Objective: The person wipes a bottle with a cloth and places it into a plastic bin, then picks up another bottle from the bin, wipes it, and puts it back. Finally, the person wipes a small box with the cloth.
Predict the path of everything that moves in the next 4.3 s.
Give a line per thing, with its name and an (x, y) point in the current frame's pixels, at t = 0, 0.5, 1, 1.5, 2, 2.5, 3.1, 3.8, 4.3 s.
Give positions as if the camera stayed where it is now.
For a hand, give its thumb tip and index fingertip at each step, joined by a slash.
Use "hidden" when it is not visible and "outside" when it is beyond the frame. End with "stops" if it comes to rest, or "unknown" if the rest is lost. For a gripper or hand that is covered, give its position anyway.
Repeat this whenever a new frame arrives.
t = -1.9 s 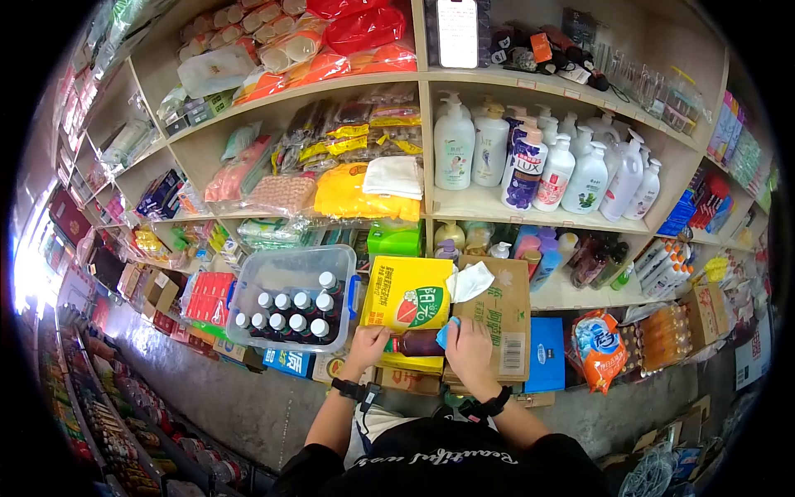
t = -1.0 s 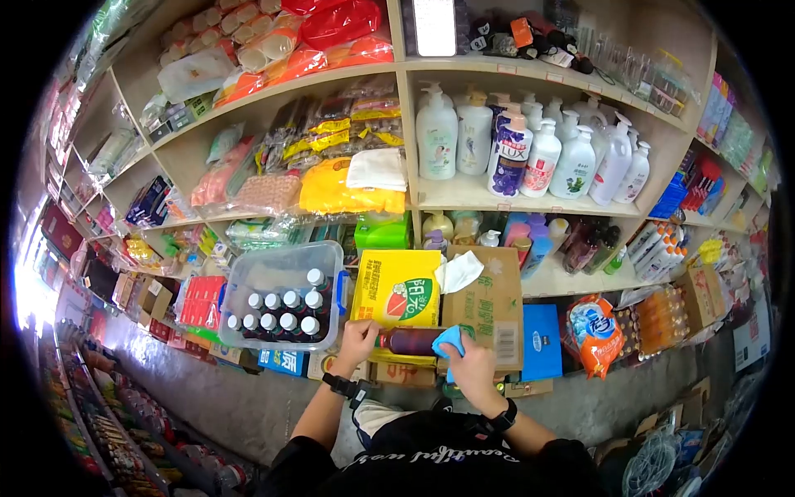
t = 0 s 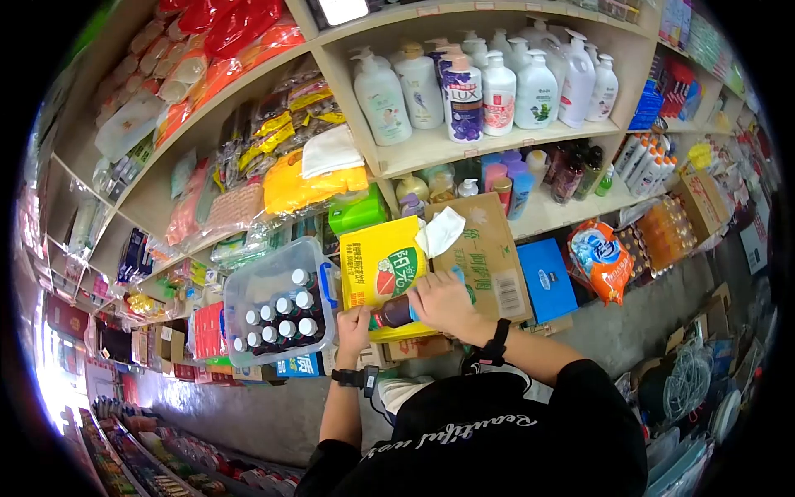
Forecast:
blue cloth: (437, 290) (416, 295) (455, 283) (446, 282) (432, 296) (453, 283) (421, 290) (413, 299) (440, 292)
dark drink bottle with white cap: (399, 312) (415, 302) (402, 310) (394, 315) (415, 311) (397, 314) (416, 304) (415, 307) (399, 311)
right hand: (408, 295)/(422, 292) (368, 311)/(382, 306) (406, 298)/(421, 298) (402, 301)/(417, 297) (398, 310)/(409, 302) (414, 298)/(423, 292) (389, 312)/(399, 303) (382, 315)/(391, 307) (396, 303)/(412, 298)

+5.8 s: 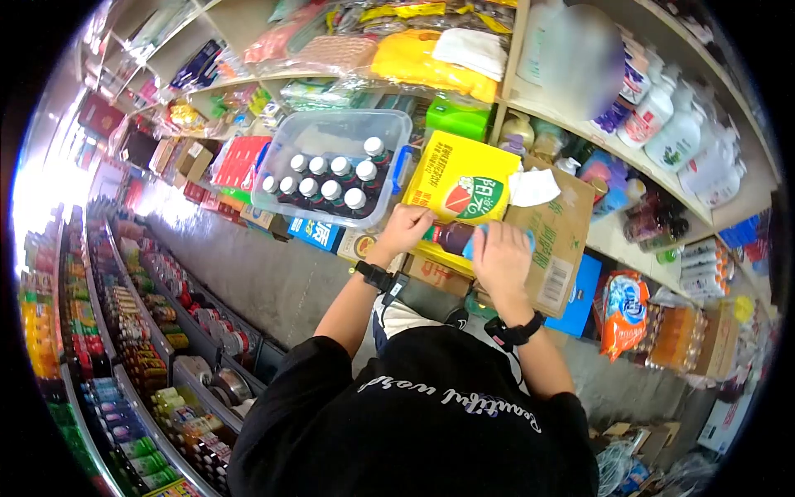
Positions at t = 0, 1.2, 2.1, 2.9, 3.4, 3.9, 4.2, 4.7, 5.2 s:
blue cloth: (477, 244) (584, 297) (561, 307) (570, 301) (599, 278) (493, 198) (498, 220) (507, 240) (521, 239)
dark drink bottle with white cap: (457, 237) (240, 118) (280, 166) stops
dark drink bottle with white cap: (276, 190) (276, 190) (276, 190) (234, 157) (472, 217) (472, 211) (473, 215) (486, 232) (499, 223)
left hand: (431, 213)/(430, 219) (222, 128)/(209, 128) (287, 169)/(278, 163) (218, 186)/(208, 168) (434, 238)/(434, 210) (470, 236)/(464, 197) (469, 237)/(464, 198) (479, 251)/(484, 212) (489, 246)/(489, 209)
right hand: (478, 229)/(490, 234) (612, 289)/(604, 281) (594, 292)/(586, 285) (599, 308)/(588, 291) (618, 287)/(614, 267) (497, 200)/(506, 187) (495, 216)/(506, 205) (503, 235)/(523, 225) (516, 232)/(528, 226)

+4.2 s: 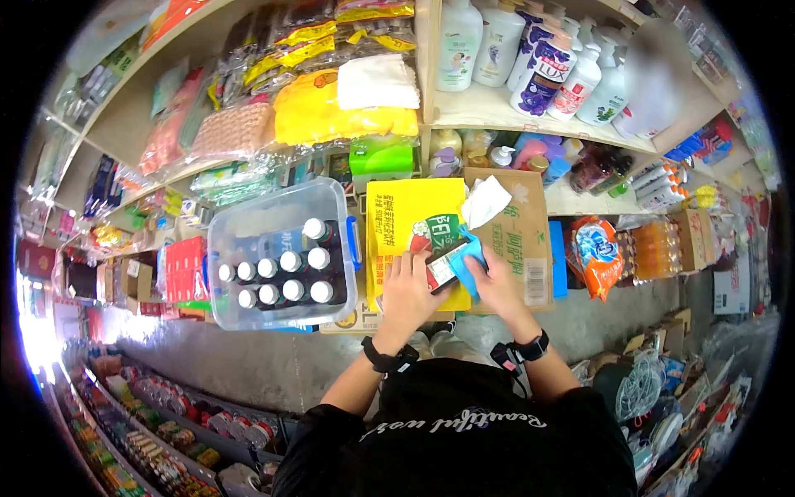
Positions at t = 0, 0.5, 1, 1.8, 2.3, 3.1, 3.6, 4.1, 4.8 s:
blue cloth: (468, 260) (484, 276) (498, 270) (482, 258) (491, 259) (480, 270) (439, 277) (501, 273) (485, 275)
dark drink bottle with white cap: (443, 266) (462, 275) (469, 264) (461, 266) (463, 266) (453, 274) (448, 275) (445, 283) (452, 280)
left hand: (446, 286)/(429, 254) (461, 293)/(452, 257) (468, 285)/(457, 253) (468, 287)/(451, 254) (467, 289)/(450, 257) (443, 299)/(426, 273) (430, 291)/(419, 277) (442, 298)/(429, 278) (443, 301)/(424, 279)
right hand: (466, 259)/(469, 240) (480, 275)/(494, 255) (491, 268)/(499, 254) (488, 251)/(488, 248) (499, 240)/(485, 238) (472, 268)/(480, 256) (433, 278)/(444, 270) (455, 265)/(468, 268) (488, 257)/(493, 258)

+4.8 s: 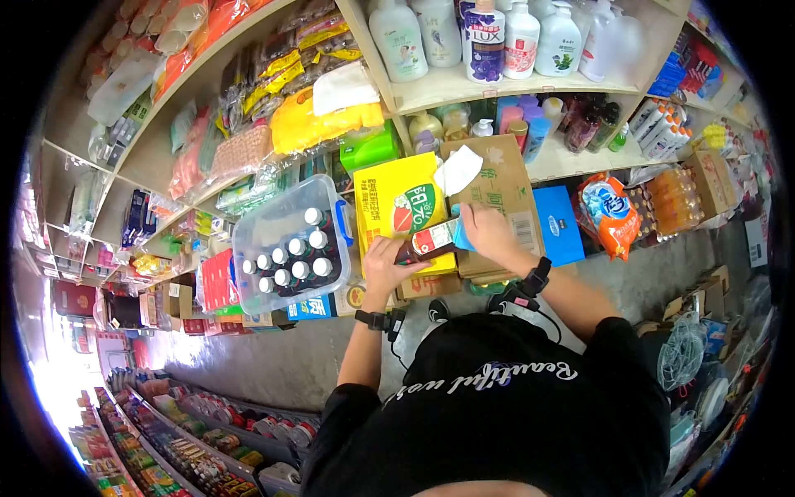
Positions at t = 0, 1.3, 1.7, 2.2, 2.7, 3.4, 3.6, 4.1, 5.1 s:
blue cloth: (462, 232) (444, 235) (455, 222) (446, 213) (416, 232) (446, 228) (440, 237) (414, 233) (442, 218)
left hand: (427, 261)/(404, 242) (423, 266)/(403, 250) (404, 250)/(394, 243) (384, 240)/(385, 248) (383, 243)/(381, 254) (383, 244)/(381, 249) (376, 240)/(380, 247) (385, 252)/(383, 251) (389, 245)/(388, 253)
right hand: (460, 214)/(469, 216) (439, 246)/(444, 225) (456, 201)/(468, 214) (422, 226)/(433, 217) (412, 248)/(415, 232) (445, 203)/(457, 208) (435, 219)/(444, 215) (394, 244)/(407, 236) (403, 235)/(415, 232)

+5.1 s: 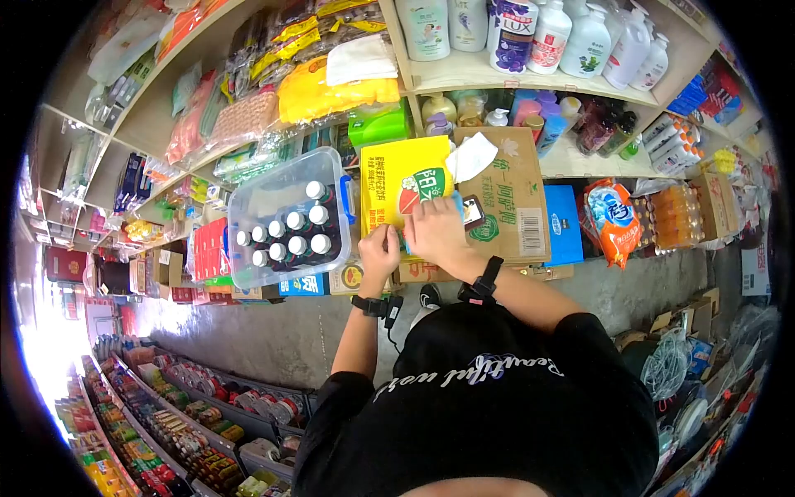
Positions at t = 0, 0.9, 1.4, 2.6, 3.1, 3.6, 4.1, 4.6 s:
blue cloth: (452, 205) (432, 219) (457, 211) (462, 201) (454, 215) (438, 206) (449, 212) (457, 213)
dark drink bottle with white cap: (445, 220) (444, 220) (429, 225) (423, 223) (428, 222) (446, 214) (427, 220) (428, 218)
left hand: (393, 227)/(391, 236) (389, 229)/(393, 232) (392, 226)/(395, 229) (395, 218)/(393, 225) (395, 222)/(394, 229) (391, 217)/(391, 225) (400, 223)/(396, 226) (408, 233)/(395, 227)
right hand: (409, 218)/(422, 217) (406, 230)/(416, 222) (433, 204)/(445, 206) (429, 210)/(438, 208) (451, 199)/(459, 195) (401, 224)/(413, 218) (447, 192)/(458, 195) (458, 203)/(458, 191)

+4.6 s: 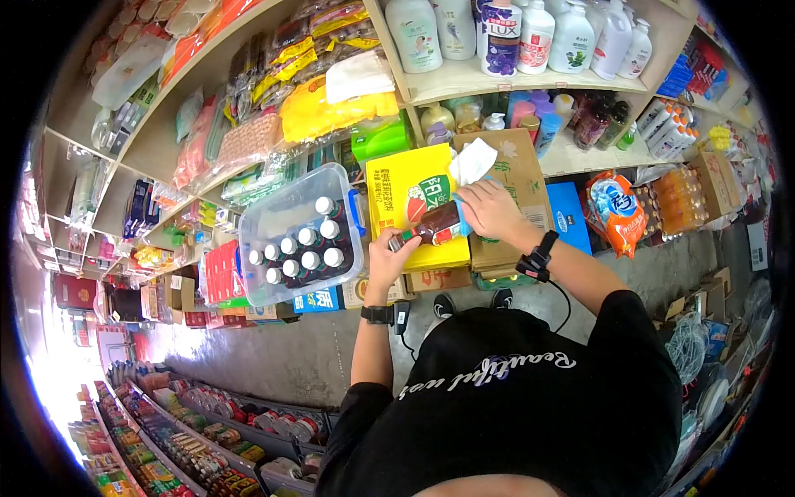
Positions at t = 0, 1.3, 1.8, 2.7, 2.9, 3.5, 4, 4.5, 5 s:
blue cloth: (463, 216) (449, 211) (463, 199) (458, 206) (455, 209) (457, 205) (439, 199) (459, 205) (482, 201)
left hand: (418, 240)/(405, 236) (418, 242)/(400, 228) (413, 236)/(404, 232) (411, 236)/(404, 231) (415, 236)/(401, 223) (414, 236)/(402, 228) (401, 225)/(401, 229) (401, 227)/(400, 231) (386, 226)/(391, 230)
right hand: (464, 206)/(462, 195) (446, 186)/(455, 192) (454, 205)/(451, 192) (461, 192)/(462, 188) (457, 189)/(464, 190) (461, 194)/(462, 189) (419, 217)/(417, 199) (464, 195)/(463, 186) (444, 209)/(455, 207)

